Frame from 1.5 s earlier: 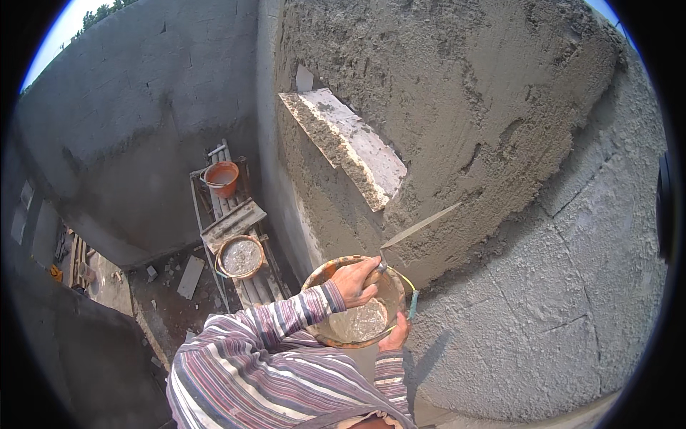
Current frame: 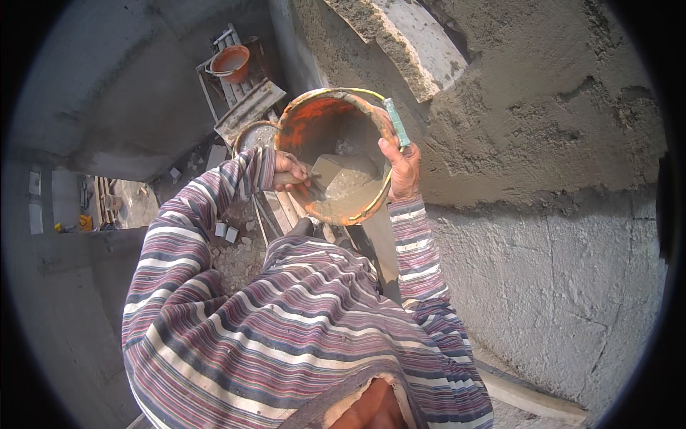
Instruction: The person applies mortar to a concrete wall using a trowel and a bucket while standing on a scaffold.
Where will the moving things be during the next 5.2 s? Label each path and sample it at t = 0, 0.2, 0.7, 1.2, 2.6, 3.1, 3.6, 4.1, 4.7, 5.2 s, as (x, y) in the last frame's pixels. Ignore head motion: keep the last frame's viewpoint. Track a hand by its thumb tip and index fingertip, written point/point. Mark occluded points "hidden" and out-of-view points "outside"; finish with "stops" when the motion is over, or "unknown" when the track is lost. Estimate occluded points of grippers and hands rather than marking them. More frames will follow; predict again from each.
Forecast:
steel trowel with wooden handle: (319, 177) (338, 191) (313, 114) hidden (329, 121) (315, 185) (341, 116) hidden (362, 120) (339, 146)
mortar-stained orange bucket with teal grip: (334, 157) (333, 162) (357, 150) (384, 206) (338, 142) (323, 158) (364, 134) (378, 179) (382, 170) (354, 139)
left hand: (305, 177)/(308, 184) (318, 194)/(329, 203) (287, 167)/(316, 150) unknown
right hand: (383, 143)/(381, 130) (391, 155)/(391, 144) (421, 154)/(422, 151) (431, 216)/(432, 207) (388, 134)/(393, 111) (382, 144)/(381, 136) (427, 139)/(427, 128) (433, 192)/(435, 176) (433, 177)/(436, 164) (421, 138)/(420, 126)

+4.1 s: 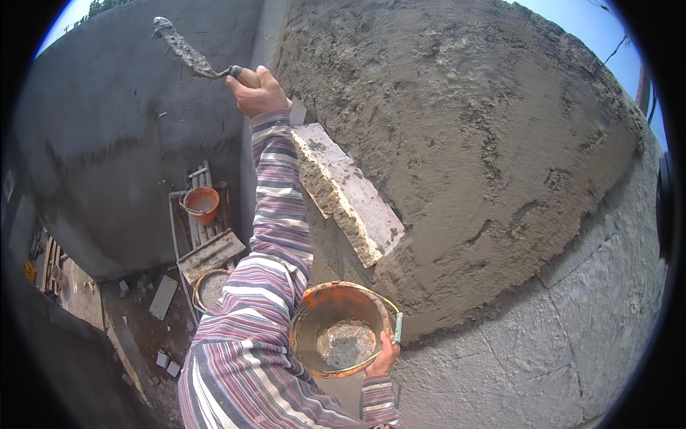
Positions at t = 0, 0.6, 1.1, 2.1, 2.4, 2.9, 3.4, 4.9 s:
steel trowel with wooden handle: (206, 71) (330, 285) (309, 303) (280, 296) (279, 295) (319, 316) (261, 147) (331, 292)
mortar-stained orange bucket with teal grip: (340, 329) (343, 322) (324, 299) (301, 292) (302, 296) (319, 289) (345, 332) (338, 313)
left hand: (266, 72)/(242, 76) (304, 321)/(306, 298) (289, 316)/(288, 306) (263, 310)/(261, 304) (269, 308)/(265, 305) (300, 326)/(315, 331) (297, 180)/(288, 155) (311, 320)/(313, 302)
right hand: (385, 335)/(385, 324) (384, 324)/(385, 314) (373, 296)/(373, 288) (328, 284)/(329, 269) (339, 285)/(337, 266) (368, 292)/(372, 276) (391, 336)/(392, 326) (382, 313)/(385, 302)

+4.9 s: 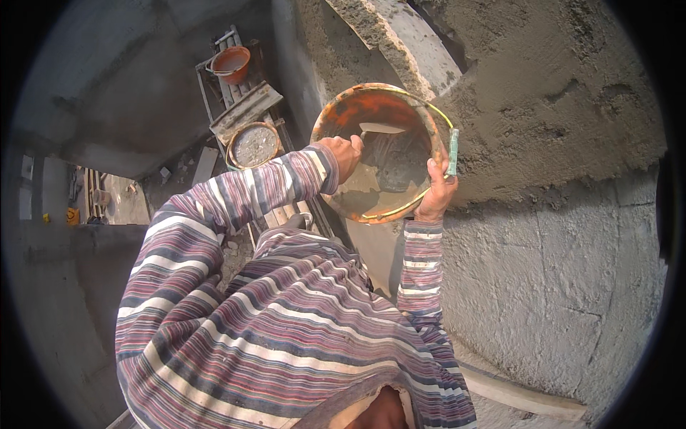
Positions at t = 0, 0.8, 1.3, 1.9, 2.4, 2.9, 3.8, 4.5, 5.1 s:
steel trowel with wooden handle: (370, 129) (325, 133) (357, 173) outside (474, 135) (331, 202) (239, 166) (244, 169) (258, 159)
mortar-stained orange bucket with teal grip: (376, 153) (344, 147) (352, 139) (380, 193) (388, 217) (362, 212) (332, 166) (321, 169) (317, 162)
left hand: (343, 163)/(347, 141) (300, 147)/(306, 141) (334, 181)/(350, 190) outside (447, 191)/(453, 156) (311, 237)/(313, 216) (242, 184)/(233, 183) (254, 176)/(246, 179) (267, 167)/(264, 170)
right hand: (431, 160)/(436, 148) (389, 132)/(387, 113) (414, 132)/(413, 114) (431, 202)/(433, 189) (430, 232)/(434, 223) (402, 216)/(405, 206) (352, 177)/(363, 175) (337, 174)/(346, 173) (333, 164)/(344, 164)

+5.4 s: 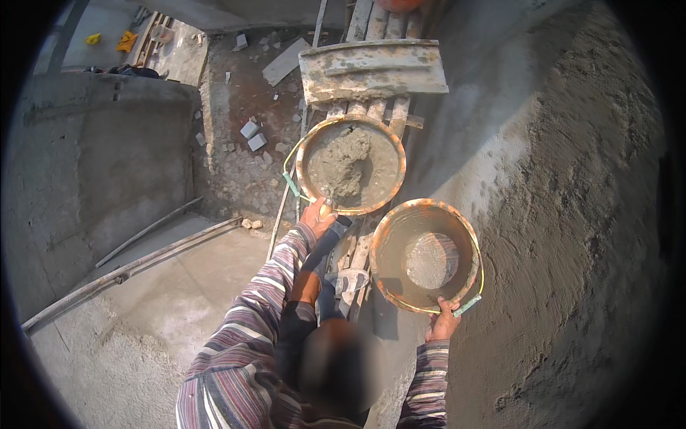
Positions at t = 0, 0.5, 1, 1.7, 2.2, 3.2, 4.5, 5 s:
steel trowel with wooden handle: (338, 184) (384, 255) (364, 176) (354, 186) (374, 263) (431, 383) (450, 47) (436, 36)
mortar-stained orange bucket with teal grip: (424, 256) (414, 246) (417, 272) (419, 262) (417, 260) (458, 350) (475, 68) (461, 53)
small clear plastic cup: hidden hidden hidden hidden hidden hidden (399, 5) outside
left hand: (337, 216)/(329, 203) (351, 287)/(350, 271) (376, 192)/(370, 190) (367, 210)/(354, 198) (343, 301)/(343, 276) (400, 395)/(423, 375) (398, 9)/(395, 8) outside
right hand: (440, 299)/(450, 297) (428, 298)/(442, 293) (421, 317)/(432, 313) (428, 309)/(438, 304) (430, 318)/(446, 307) (434, 408)/(445, 390) (493, 102)/(499, 108) (483, 85)/(490, 90)

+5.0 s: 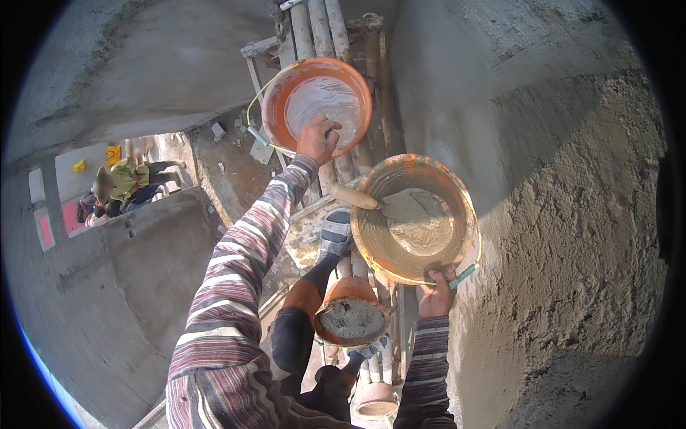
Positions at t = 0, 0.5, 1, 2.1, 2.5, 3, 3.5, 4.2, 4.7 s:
steel trowel with wooden handle: (383, 207) (384, 203) (385, 246) (432, 406) (429, 414) (431, 425) outside outside outside
mortar-stained orange bucket with teal grip: (413, 220) (401, 211) (417, 263) (445, 409) (442, 413) (442, 424) outside outside outside
small clear plastic cup: (337, 125) (376, 161) (336, 125) hidden hidden hidden hidden hidden hidden
left hand: (331, 133)/(336, 127) (372, 182)/(383, 170) (320, 126)/(323, 121) outside unknown
right hand: (433, 273)/(446, 260) (425, 266)/(439, 250) (436, 321)/(451, 303) outside/(446, 419) (436, 425)/(445, 415) outside/(443, 428) outside outside outside

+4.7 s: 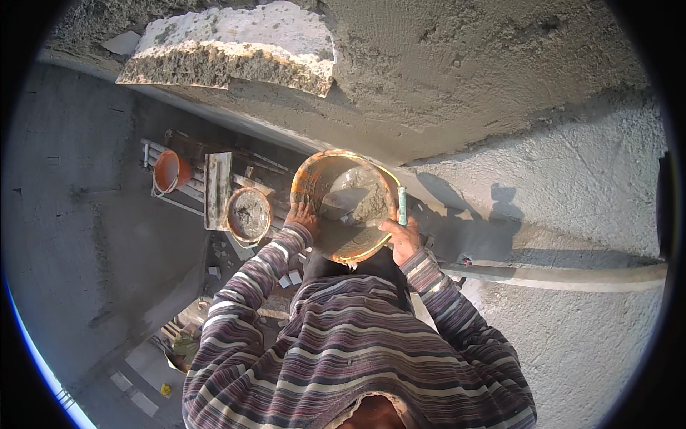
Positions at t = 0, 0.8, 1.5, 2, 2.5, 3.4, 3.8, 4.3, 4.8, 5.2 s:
steel trowel with wooden handle: (330, 204) (364, 221) (354, 221) (314, 209) (321, 217) (342, 230) (310, 225) (348, 249) (343, 243) (326, 250)
mortar-stained orange bucket with teal grip: (343, 207) (360, 216) (339, 211) (324, 212) (331, 218) (330, 219) (328, 223) (342, 234) (335, 230) (341, 213)
left hand: (318, 230)/(311, 213) (347, 244)/(344, 229) (346, 247)/(342, 236) (304, 230)/(298, 223) (312, 244)/(308, 238) (330, 253)/(325, 248) (308, 247)/(302, 238) (338, 281)/(338, 258) (341, 278)/(333, 259) (337, 282)/(338, 274)
right hand: (382, 225)/(389, 210) (404, 229)/(407, 210) (387, 218)/(395, 207) (378, 224)/(383, 204) (384, 222)/(392, 211) (377, 218)/(383, 204) (378, 224)/(380, 208) (393, 228)/(386, 201) (393, 227)/(392, 210) (400, 213)/(404, 199)

